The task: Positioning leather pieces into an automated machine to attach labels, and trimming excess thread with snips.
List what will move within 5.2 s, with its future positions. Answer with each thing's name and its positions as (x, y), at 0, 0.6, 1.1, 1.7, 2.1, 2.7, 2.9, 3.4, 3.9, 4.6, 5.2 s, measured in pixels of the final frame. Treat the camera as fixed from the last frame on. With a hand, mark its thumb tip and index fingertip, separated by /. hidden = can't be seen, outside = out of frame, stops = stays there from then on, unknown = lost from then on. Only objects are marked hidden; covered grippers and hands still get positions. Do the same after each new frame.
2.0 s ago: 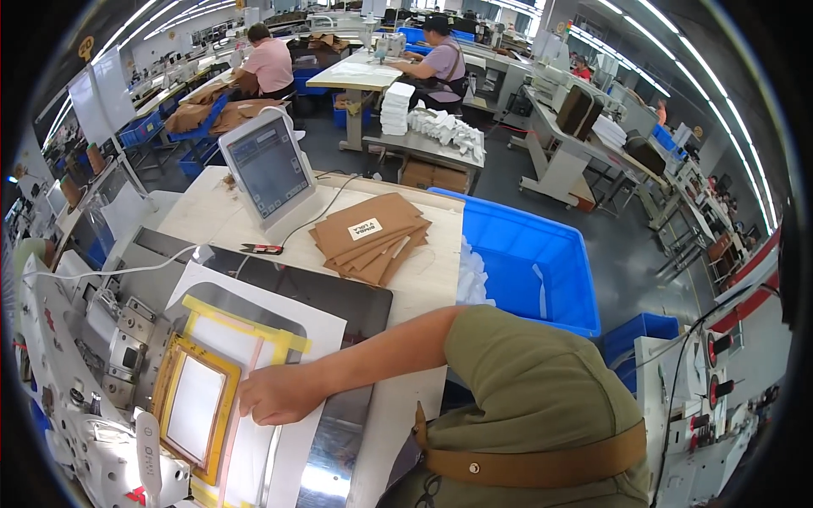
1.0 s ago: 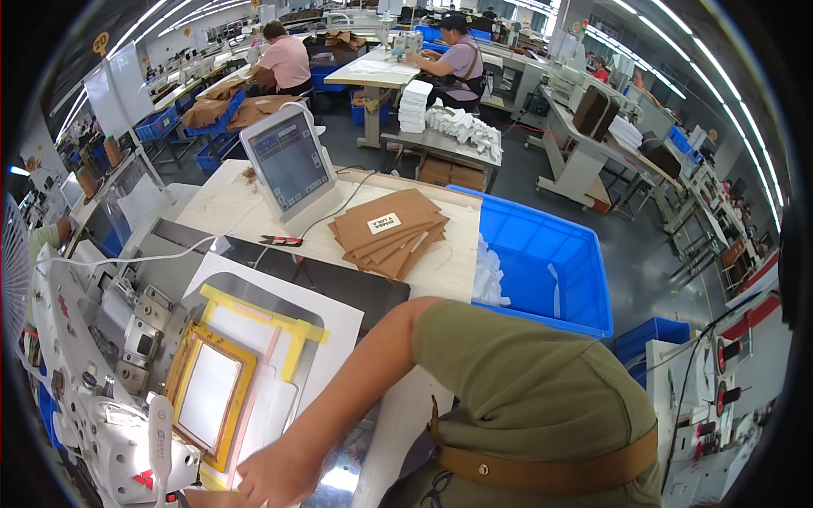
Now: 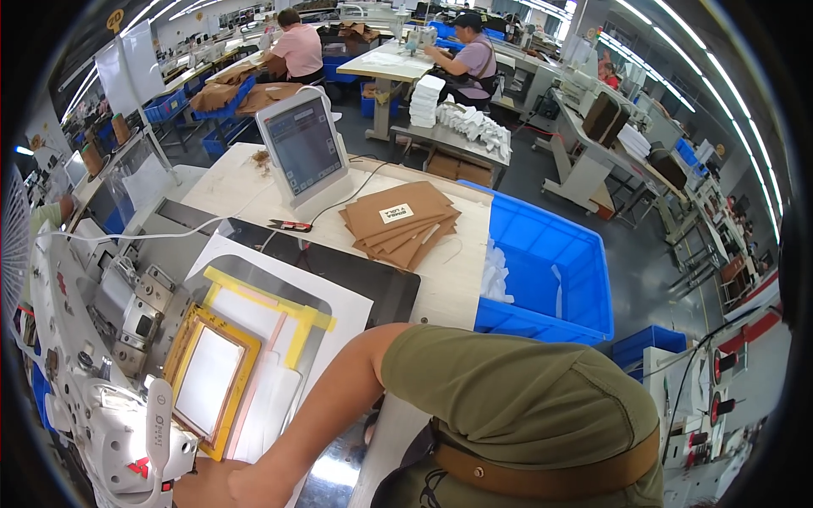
large brown leather panel: hidden hidden hidden hidden hidden hidden hidden outside outside outside (205, 385)
left hand: outside outside outside outside outside outside outside outside outside outside (214, 500)/(207, 490)
right hand: (263, 502)/(261, 494) outside/(208, 505) outside outside/(242, 505) outside outside outside/(246, 507) (257, 492)/(251, 492) (252, 448)/(246, 452) (249, 479)/(246, 477) (263, 362)/(262, 361)

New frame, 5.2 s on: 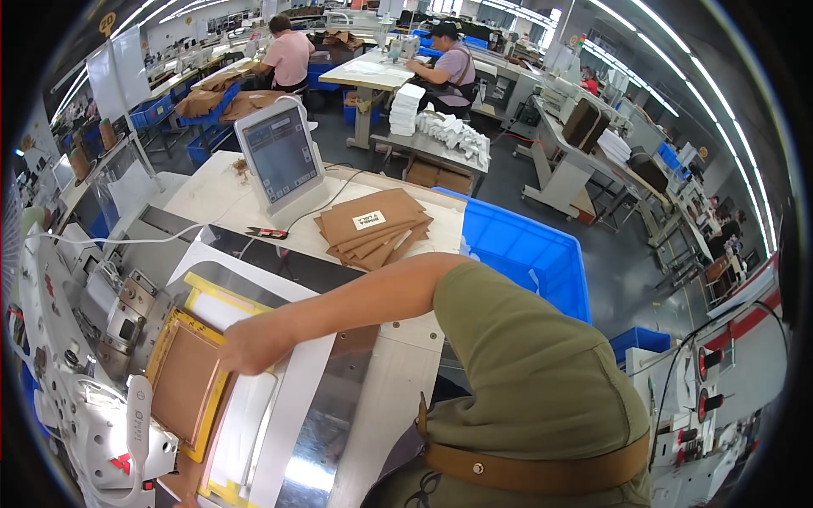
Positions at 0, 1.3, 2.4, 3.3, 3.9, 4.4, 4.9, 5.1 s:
large brown leather panel: (185, 391) (190, 375) (192, 392) stops
left hand: (198, 507)/(192, 497) (224, 492)/(195, 476) (419, 459)/(408, 445) (429, 470)/(406, 479) (423, 465)/(400, 474) (427, 459)/(403, 472) (429, 467)/(403, 482) (424, 470)/(403, 482)
right hand: (242, 368)/(240, 367) (301, 381)/(279, 367) (430, 426)/(406, 428) (419, 447)/(394, 441) (390, 446)/(384, 441) (406, 440)/(396, 436) (426, 436)/(415, 423) (403, 435)/(393, 422)

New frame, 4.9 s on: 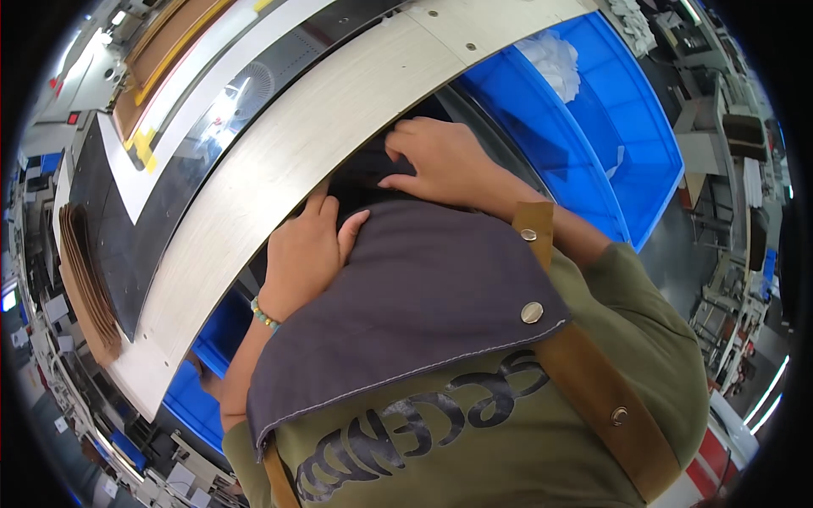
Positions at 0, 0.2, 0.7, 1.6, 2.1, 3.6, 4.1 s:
large brown leather panel: (165, 44) (165, 44) (165, 44) (181, 28) (189, 34) stops
left hand: (364, 215)/(326, 219) (356, 215)/(326, 219) (347, 233)/(334, 214) (153, 150)/(147, 127) (149, 155)/(139, 134) (152, 167)/(138, 149) (159, 160)/(142, 139)
right hand: (392, 181)/(391, 159) (368, 165)/(369, 144) (383, 152)/(374, 134) outside (277, 16)/outside outside outside

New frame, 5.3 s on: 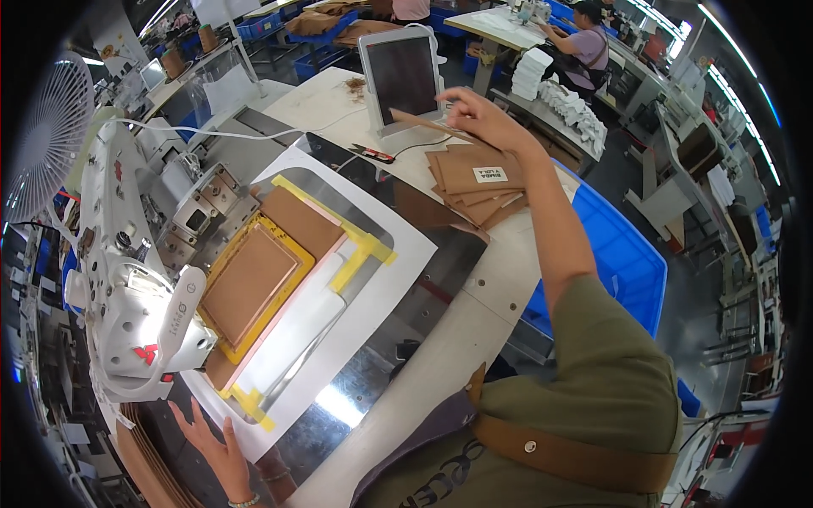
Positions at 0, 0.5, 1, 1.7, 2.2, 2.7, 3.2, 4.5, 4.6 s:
small brown piece with white label: (438, 127) (396, 147) (257, 263) (248, 289) (248, 289) (252, 287) (252, 283) (265, 303) (265, 304)
left hand: (223, 422)/(190, 399) (236, 430)/(210, 405) (232, 393)/(214, 368) (217, 343)/(216, 319) (211, 332)/(212, 309) (209, 325)/(207, 304) (207, 328)/(200, 301) (209, 371)/(202, 361) (211, 376)/(205, 365)
right hand: (450, 126)/(444, 117) (394, 135)/(384, 132) (257, 251)/(253, 255) (252, 277)/(246, 283) (246, 288)/(236, 293) (255, 311)/(237, 331) (253, 315)/(238, 334) (245, 315)/(237, 327) (246, 317)/(239, 329)

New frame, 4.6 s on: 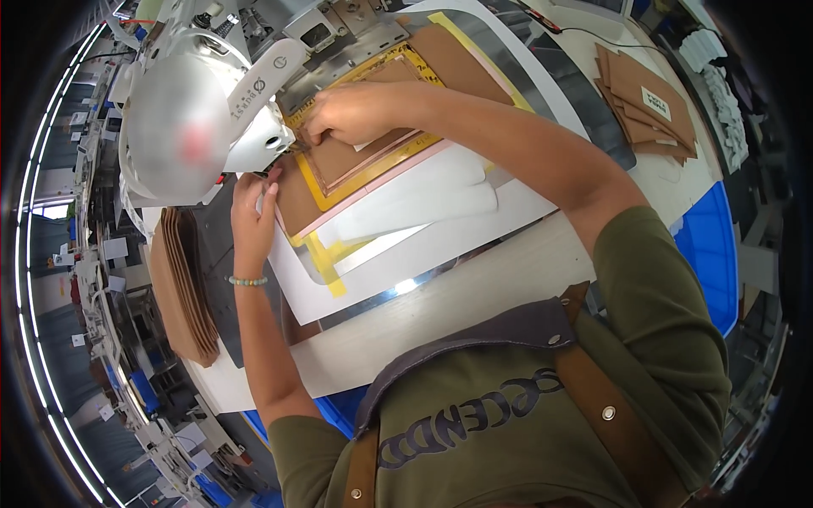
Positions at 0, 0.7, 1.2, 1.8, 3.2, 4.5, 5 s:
small brown piece with white label: (362, 123) (379, 146) (379, 145) (371, 147) (309, 193) (283, 209) (278, 204)
left hand: (272, 189)/(269, 176) (333, 201)/(338, 174) unknown
right hand: (334, 133)/(322, 144) (439, 106)/(419, 97) (446, 110)/(422, 97) (448, 106)/(421, 93) (379, 148)/(353, 142) (376, 148)/(347, 145) (383, 113)/(366, 109)

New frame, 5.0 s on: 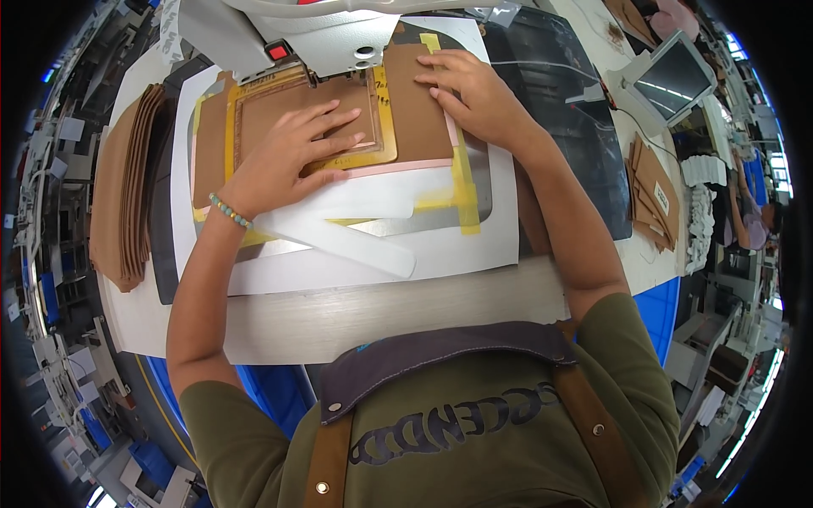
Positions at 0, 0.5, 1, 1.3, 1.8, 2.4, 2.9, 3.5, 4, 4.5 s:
large brown leather panel: (314, 123) (314, 123) (314, 123) (314, 123) (314, 123) (409, 67) (410, 61) (218, 314) (184, 361) (190, 320)
small brown piece with white label: (305, 121) (302, 94) (302, 78) (297, 81) (297, 81) (394, 60) (404, 61) (221, 312) (212, 351) (207, 319)
left hand: (338, 174)/(360, 139) (342, 136)/(354, 105) (323, 106)/(330, 90) (216, 105)/(216, 88) (212, 117)/(205, 95) (286, 87)/(275, 83) (282, 79)/(274, 81) (240, 350)/(239, 354) (248, 322)/(207, 294) (247, 330)/(211, 308)
right hand: (441, 90)/(423, 78) (442, 87)/(428, 75) (438, 85)/(423, 75) (371, 156)/(355, 123) (379, 177)/(347, 154) (397, 170)/(391, 128) (461, 121)/(459, 107) (412, 140)/(392, 133) (238, 292)/(201, 264) (250, 276)/(215, 238)

